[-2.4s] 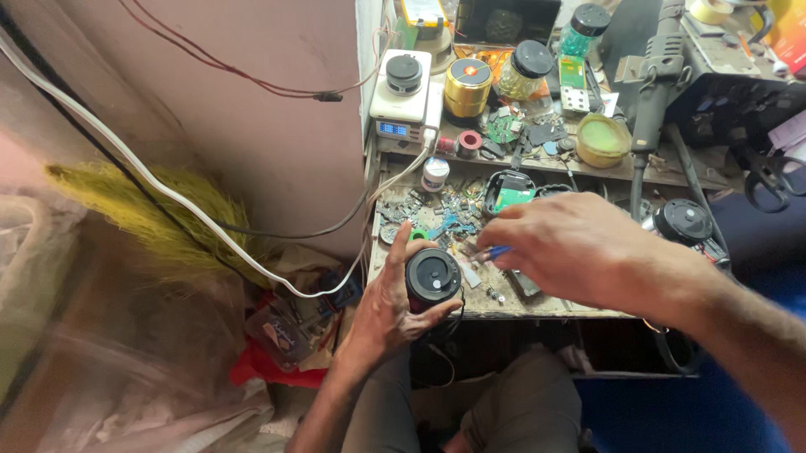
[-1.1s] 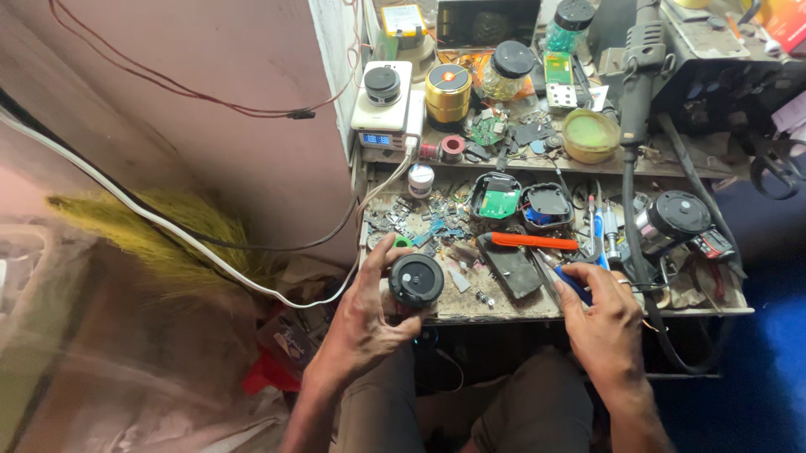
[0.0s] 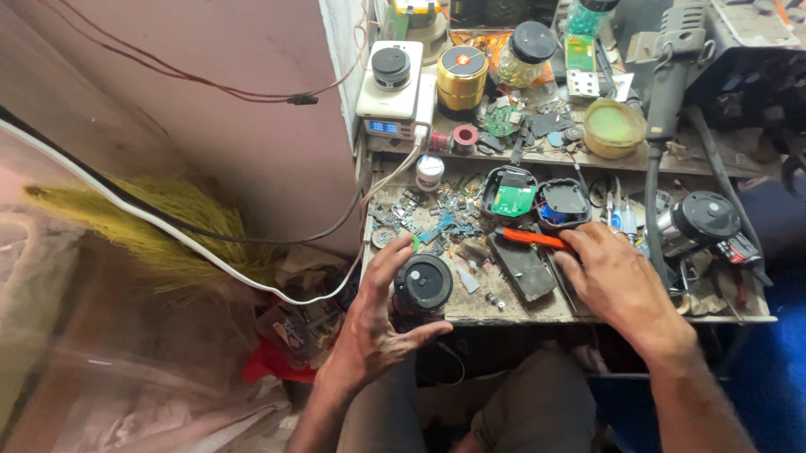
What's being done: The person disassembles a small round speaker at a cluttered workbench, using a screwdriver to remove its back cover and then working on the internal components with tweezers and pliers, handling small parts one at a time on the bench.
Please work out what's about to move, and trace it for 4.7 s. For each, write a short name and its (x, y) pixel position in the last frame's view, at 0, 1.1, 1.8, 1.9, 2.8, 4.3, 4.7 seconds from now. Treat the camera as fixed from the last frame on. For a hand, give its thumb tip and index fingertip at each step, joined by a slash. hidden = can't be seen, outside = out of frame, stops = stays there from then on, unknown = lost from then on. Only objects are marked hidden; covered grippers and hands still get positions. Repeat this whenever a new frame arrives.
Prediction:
round black speaker cover: (424, 281) (418, 291) (423, 292) (423, 292) (420, 294) (412, 291) (409, 291)
orange utility knife: (534, 238) (522, 321) (511, 341) (502, 347) (511, 330) (546, 349) (533, 271)
left hand: (445, 330)/(406, 251) (440, 328)/(406, 251) (446, 329)/(410, 251) (446, 328)/(410, 251) (444, 328)/(409, 251) (432, 329)/(426, 281) (428, 326)/(435, 286)
right hand: (560, 256)/(564, 235) (497, 305)/(481, 280) (481, 317)/(475, 291) (475, 320)/(472, 292) (487, 319)/(468, 299) (500, 331)/(502, 305) (500, 278)/(526, 288)

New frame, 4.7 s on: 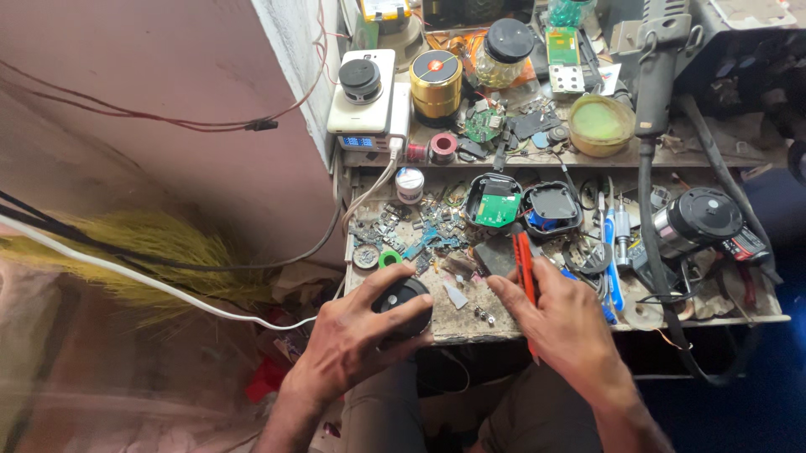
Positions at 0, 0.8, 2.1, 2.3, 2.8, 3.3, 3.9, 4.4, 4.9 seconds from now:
small round speaker body: (401, 322) (401, 322) (413, 322) (416, 322) (422, 315) (426, 313) (413, 314) stops
round black speaker cover: (402, 305) (402, 306) (414, 305) (416, 304) (422, 299) (425, 298) (415, 297) stops
blue-handled screwdriver: (606, 311) (581, 289) (413, 302) (417, 297) (424, 291) hidden hidden hidden hidden
orange utility knife: (526, 279) (449, 257) stops
left hand: (425, 339)/(428, 299) (429, 338)/(430, 297) (438, 337)/(429, 296) (440, 334)/(435, 293) (445, 330)/(432, 291) (448, 327)/(435, 288) (437, 330)/(427, 286) stops
right hand: (497, 284)/(525, 292) (572, 297)/(588, 277) (482, 304)/(451, 288) (450, 300)/(462, 282) (465, 288)/(485, 270) (476, 295)/(444, 283) (465, 300)/(450, 292) (447, 292)/(432, 278) (459, 291)/(456, 279)

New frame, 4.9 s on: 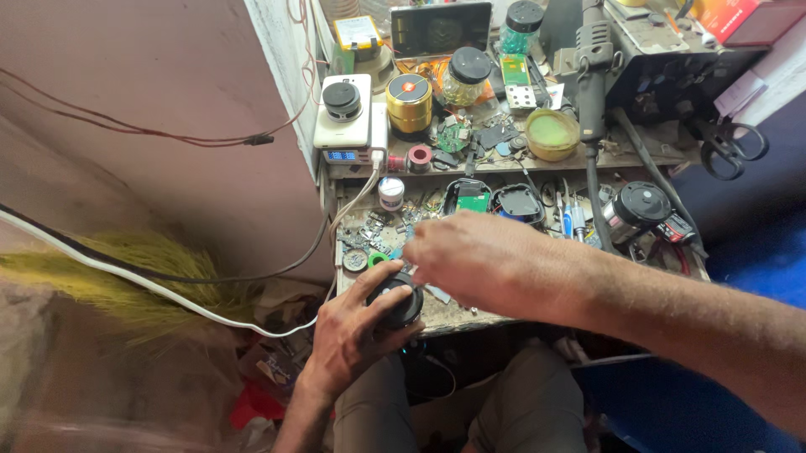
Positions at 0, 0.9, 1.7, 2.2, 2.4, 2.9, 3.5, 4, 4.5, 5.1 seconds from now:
blue-handled screwdriver: hidden hidden (471, 269) (441, 276) (439, 276) (436, 277) (430, 277) (430, 276) (478, 256) (524, 237)
left hand: (419, 328)/(407, 285) (420, 323)/(405, 282) (413, 322)/(391, 267) (413, 322)/(387, 265) (415, 323)/(390, 266) (417, 323)/(392, 266) (418, 322)/(392, 266) (417, 323)/(389, 265) (414, 325)/(386, 263) (412, 327)/(381, 261)
right hand: (441, 290)/(437, 280) (458, 296)/(423, 283) (462, 280)/(461, 266) (439, 281)/(437, 266) (440, 280)/(436, 267) (441, 278)/(436, 268) (435, 278)/(428, 270) (427, 292)/(420, 268) (451, 276)/(418, 279) (512, 248)/(507, 233)

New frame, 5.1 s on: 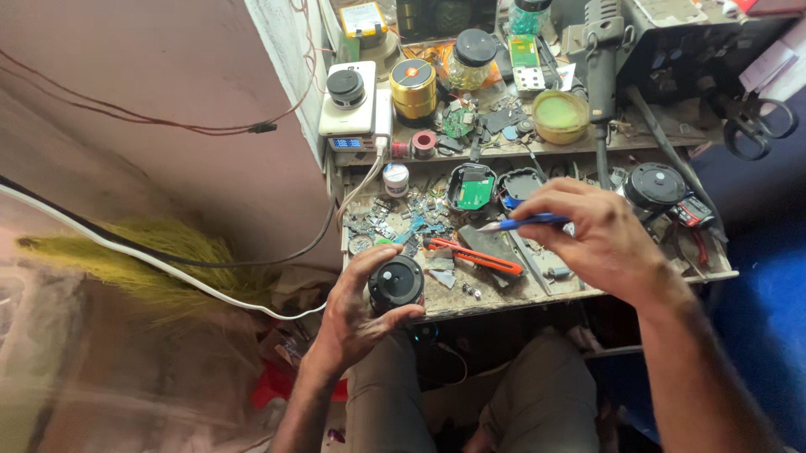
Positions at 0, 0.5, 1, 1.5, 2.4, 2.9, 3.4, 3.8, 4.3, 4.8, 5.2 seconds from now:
small round speaker body: (394, 294) (387, 294) (384, 293) (381, 291) (387, 291) (388, 284) (392, 277) (396, 275) (402, 276) stops
round black speaker cover: (397, 281) (383, 283) (376, 285) (368, 284) (378, 281) (379, 274) (383, 267) (388, 266) (394, 265) (396, 271) (396, 273)
blue-handled screwdriver: (529, 221) (544, 250) (555, 257) stops
left hand: (420, 313)/(389, 248) (408, 316)/(376, 249) (397, 324)/(371, 251) (390, 325)/(355, 245) (394, 319)/(364, 240) (395, 310)/(363, 231) (398, 300)/(368, 224) (402, 297)/(371, 220) (411, 296)/(378, 221) (410, 304)/(380, 226) (412, 309)/(381, 230)
right hand: (521, 234)/(515, 219) (537, 260)/(545, 248) (473, 303)/(477, 286) (404, 325)/(414, 287) (399, 321)/(417, 287) (391, 312)/(416, 270) (409, 305)/(408, 285) (416, 300)/(410, 292) (450, 279)/(452, 269) (494, 243)/(494, 234) (493, 242)/(494, 231)

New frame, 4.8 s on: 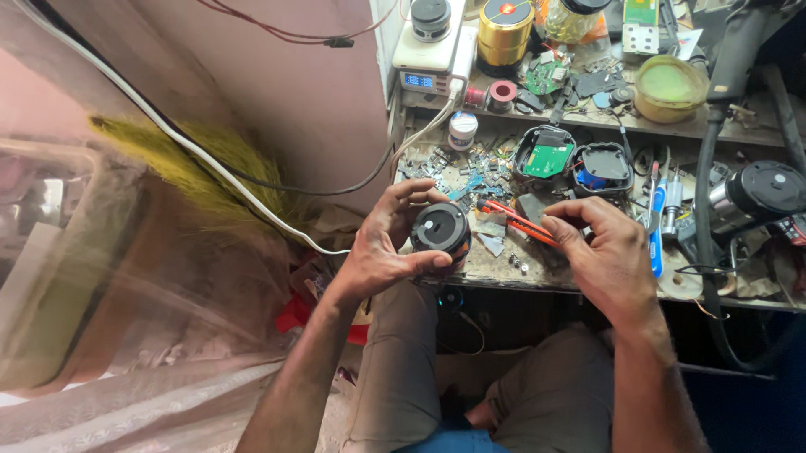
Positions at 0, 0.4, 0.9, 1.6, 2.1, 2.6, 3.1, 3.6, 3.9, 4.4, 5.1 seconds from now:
small round speaker body: (443, 239) (442, 241) (441, 247) (439, 243) (441, 245) (437, 249) (441, 244) (442, 243) (444, 243) (446, 244) (500, 237)
round black speaker cover: (438, 229) (439, 231) (439, 237) (435, 233) (436, 235) (430, 239) (422, 230) (419, 216) (422, 210) stops
left hand: (446, 266)/(431, 181) (447, 270)/(431, 184) (449, 274)/(433, 191) (442, 267)/(428, 187) (449, 270)/(431, 189) (445, 272)/(441, 195) (436, 258)/(428, 180) (421, 233)/(423, 172) (419, 226)/(422, 173) (421, 225)/(404, 164) (435, 238)/(418, 145)
right hand: (547, 223)/(550, 213) (546, 221)/(549, 210) (582, 226)/(584, 210) (520, 282)/(531, 263) (431, 276)/(469, 219) (427, 273)/(458, 218) (426, 270)/(457, 216) (429, 273)/(457, 214) (427, 273)/(459, 215) (429, 271)/(463, 216) (473, 261)/(517, 214)

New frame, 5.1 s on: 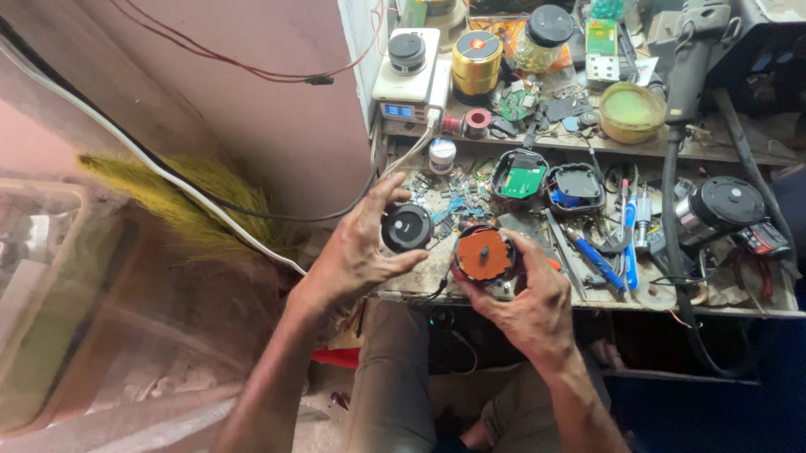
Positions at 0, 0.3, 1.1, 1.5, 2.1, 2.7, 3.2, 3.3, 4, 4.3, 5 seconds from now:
small round speaker body: (485, 255) (500, 252) (500, 251) (487, 261) (477, 270) (472, 277) (472, 281) (473, 281) (472, 284) stops
round black speaker cover: (407, 228) (405, 256) (412, 267) hidden hidden hidden hidden hidden hidden hidden (412, 254)
left hand: (422, 259)/(401, 170) (418, 287)/(402, 203) (422, 293)/(408, 221) (468, 306)/(465, 238) (472, 309)/(461, 247) (470, 311)/(455, 250) (471, 317)/(450, 258) (470, 317)/(449, 259) (471, 317)/(446, 261) stops
right hand: (460, 280)/(500, 232) (474, 273)/(516, 224) (476, 273)/(519, 226) (469, 295)/(508, 231) (466, 305)/(501, 239) (462, 309)/(496, 245) (463, 317)/(495, 251) (463, 319)/(497, 251) stops

